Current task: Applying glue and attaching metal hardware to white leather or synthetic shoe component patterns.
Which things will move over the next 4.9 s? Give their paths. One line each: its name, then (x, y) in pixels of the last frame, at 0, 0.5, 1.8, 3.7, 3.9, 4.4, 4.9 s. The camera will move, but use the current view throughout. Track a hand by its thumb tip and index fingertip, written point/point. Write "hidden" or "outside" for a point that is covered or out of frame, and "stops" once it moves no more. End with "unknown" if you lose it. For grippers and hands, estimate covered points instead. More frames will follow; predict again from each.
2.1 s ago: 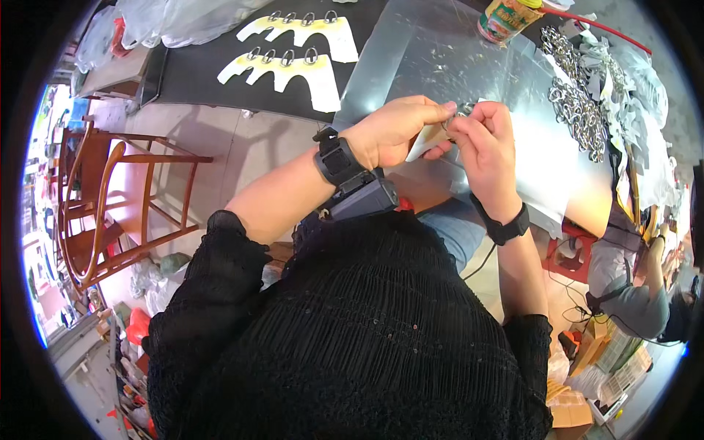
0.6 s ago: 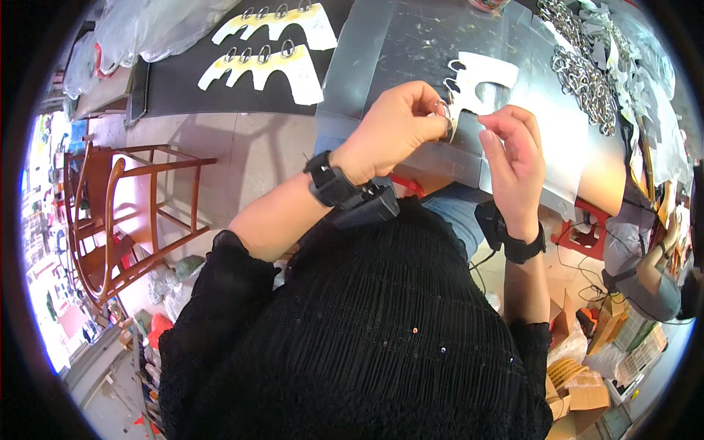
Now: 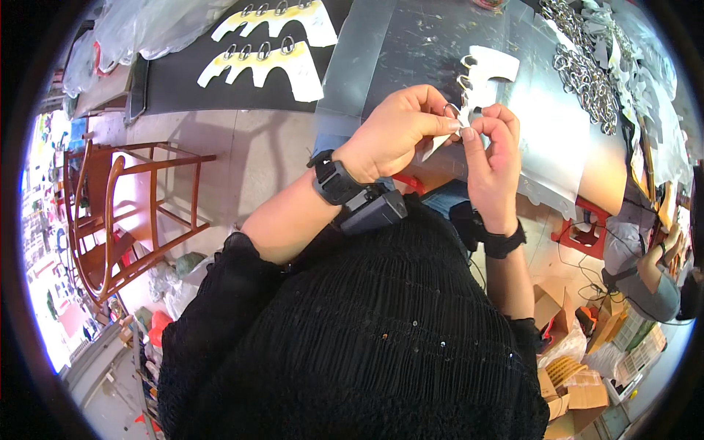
white scalloped shoe piece with metal rings: (473, 95) (475, 93) (465, 110) (487, 99) (488, 99) (489, 105) (495, 108)
left hand: (452, 121)/(447, 115) (454, 132)/(448, 122) (445, 130)/(445, 118) (482, 78)/(489, 71) (482, 76)/(487, 68) (479, 75)/(478, 73) (491, 79)/(494, 75)
right hand: (463, 133)/(469, 131) (470, 135)/(477, 126) (466, 126)/(469, 83) (498, 83)/(493, 83) (499, 82)/(494, 83) (507, 87)/(504, 91) (507, 85)/(502, 87)

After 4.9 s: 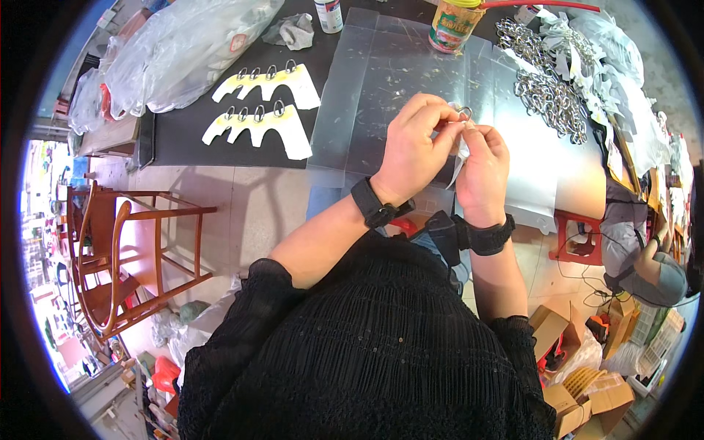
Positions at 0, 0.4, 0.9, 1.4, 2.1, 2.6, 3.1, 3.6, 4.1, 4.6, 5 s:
white scalloped shoe piece with metal rings: (460, 146) (459, 146) (469, 159) (472, 159) (478, 165) (466, 164) (467, 169) (465, 167) (461, 170) (456, 174) (448, 170)
left hand: (452, 121)/(453, 117) (448, 122)/(448, 118) (454, 131)/(450, 127) (455, 135)/(452, 131) (431, 113)/(430, 104) (460, 148)/(448, 140) (451, 145)/(444, 141) (447, 145)/(446, 143) (450, 149)/(432, 143) (442, 153)/(416, 137) (438, 148)/(412, 135)
right hand: (468, 123)/(465, 125) (474, 126)/(471, 128) (476, 138)/(475, 142) (481, 141)/(481, 143) (488, 149)/(488, 154) (471, 146)/(473, 149) (474, 155)/(476, 158) (473, 153)/(475, 154) (472, 157)/(473, 158) (469, 163)/(470, 163) (460, 160)/(465, 161)

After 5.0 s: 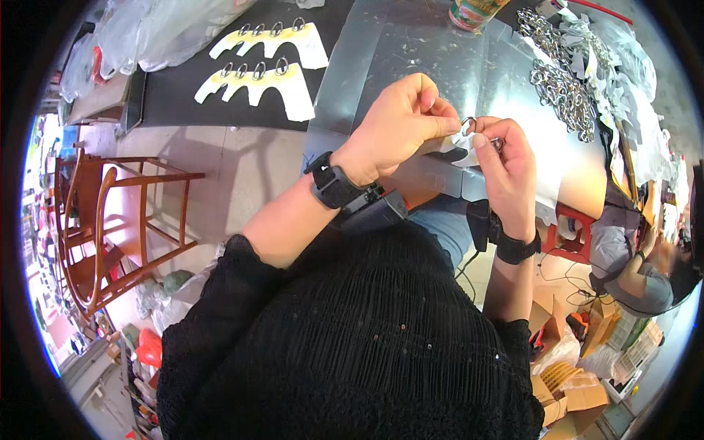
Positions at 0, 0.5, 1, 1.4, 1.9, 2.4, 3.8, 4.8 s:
white scalloped shoe piece with metal rings: (462, 147) (432, 177) (386, 194) (401, 187) (404, 172) (404, 221) (429, 200) (460, 185)
left hand: (454, 123)/(429, 106) (419, 141)/(387, 129) (384, 168)/(352, 147) (401, 158)/(379, 131) (394, 142)/(380, 127) (399, 202)/(382, 187) (417, 176)/(398, 157) (435, 151)/(416, 134)
right hand: (475, 139)/(480, 140) (451, 155)/(464, 150) (416, 187)/(433, 173) (426, 180)/(442, 171) (421, 158)/(434, 149) (416, 215)/(416, 207) (434, 194)/(452, 173) (489, 181)/(497, 152)

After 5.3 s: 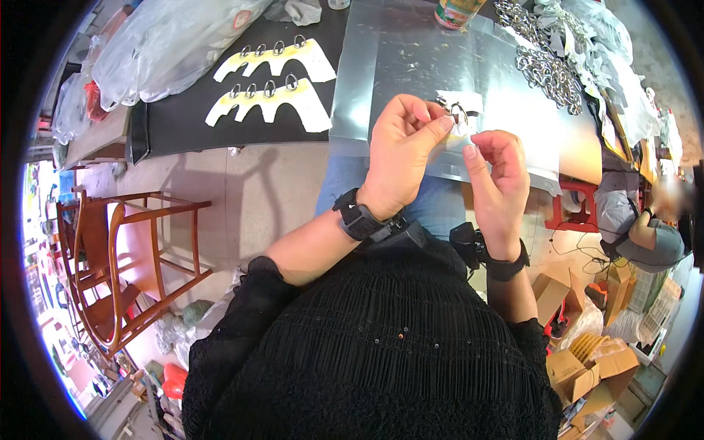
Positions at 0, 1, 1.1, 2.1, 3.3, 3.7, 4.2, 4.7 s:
white scalloped shoe piece with metal rings: (459, 121) (429, 103) (428, 103) (415, 104) (404, 109) (413, 118) (442, 99) (443, 91)
left hand: (444, 122)/(425, 116) (392, 109)/(380, 91) (393, 111)/(382, 93) (376, 99)/(371, 97) (376, 76)/(381, 64) (392, 109)/(395, 104) (430, 107)/(429, 101) (471, 136)/(471, 123)
right hand: (469, 150)/(477, 141) (527, 24)/(531, 22) (531, 11)/(536, 12) (443, 88)/(438, 79) (426, 121)/(424, 117) (420, 117)/(418, 117) (446, 124)/(460, 116) (489, 134)/(490, 122)

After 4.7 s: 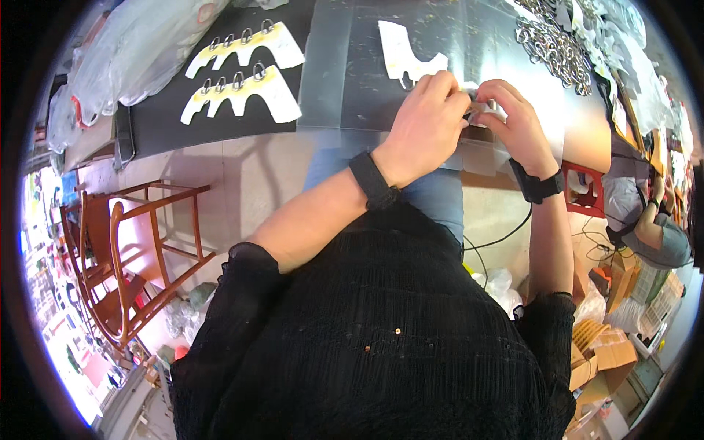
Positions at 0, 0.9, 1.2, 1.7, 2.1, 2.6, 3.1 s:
left hand: (460, 119)/(460, 104) (461, 104)/(459, 101) (456, 101)/(453, 99) (456, 101)/(454, 98) (462, 104)/(461, 98) (459, 100)/(460, 84) (455, 93)/(452, 76)
right hand: (483, 116)/(484, 102) (475, 116)/(477, 115) (476, 113)/(477, 112) (476, 110)/(480, 106) (476, 113)/(484, 110) (475, 115)/(486, 113) (480, 114)/(492, 113)

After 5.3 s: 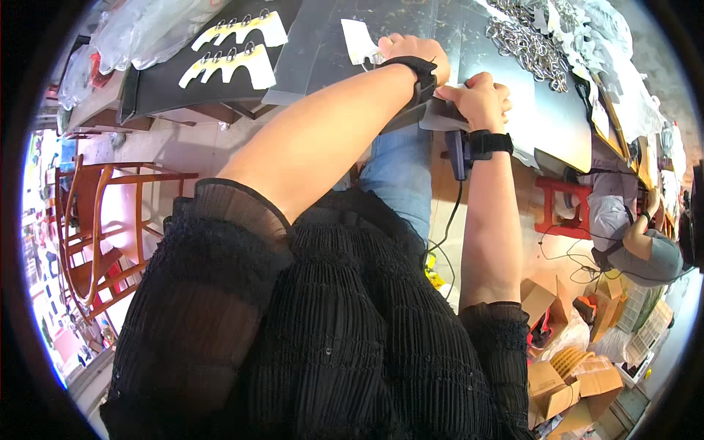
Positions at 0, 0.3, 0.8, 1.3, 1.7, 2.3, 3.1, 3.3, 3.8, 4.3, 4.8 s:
white scalloped shoe piece with metal rings: (368, 48) (369, 49) (372, 52) (380, 53) (422, 76) (419, 60) (413, 65) (410, 65) (407, 94) (407, 101) (404, 112)
left hand: (430, 70)/(426, 64) (424, 70)/(427, 64) (425, 72)/(428, 67) (428, 82)/(434, 80) (449, 84)/(461, 63) (429, 62)/(427, 53) (431, 66)/(433, 71) (430, 63)/(436, 70) (421, 63)/(427, 68) (419, 72)/(423, 84) (415, 75)/(419, 87)
right hand: (440, 92)/(473, 85) (441, 94)/(474, 85) (441, 93)/(475, 86) (440, 94)/(465, 83) (457, 85)/(461, 74) (439, 75)/(451, 68) (435, 82)/(442, 78) (438, 83)/(442, 81) (435, 82)/(441, 74) (432, 87)/(434, 81) (425, 91)/(425, 85)

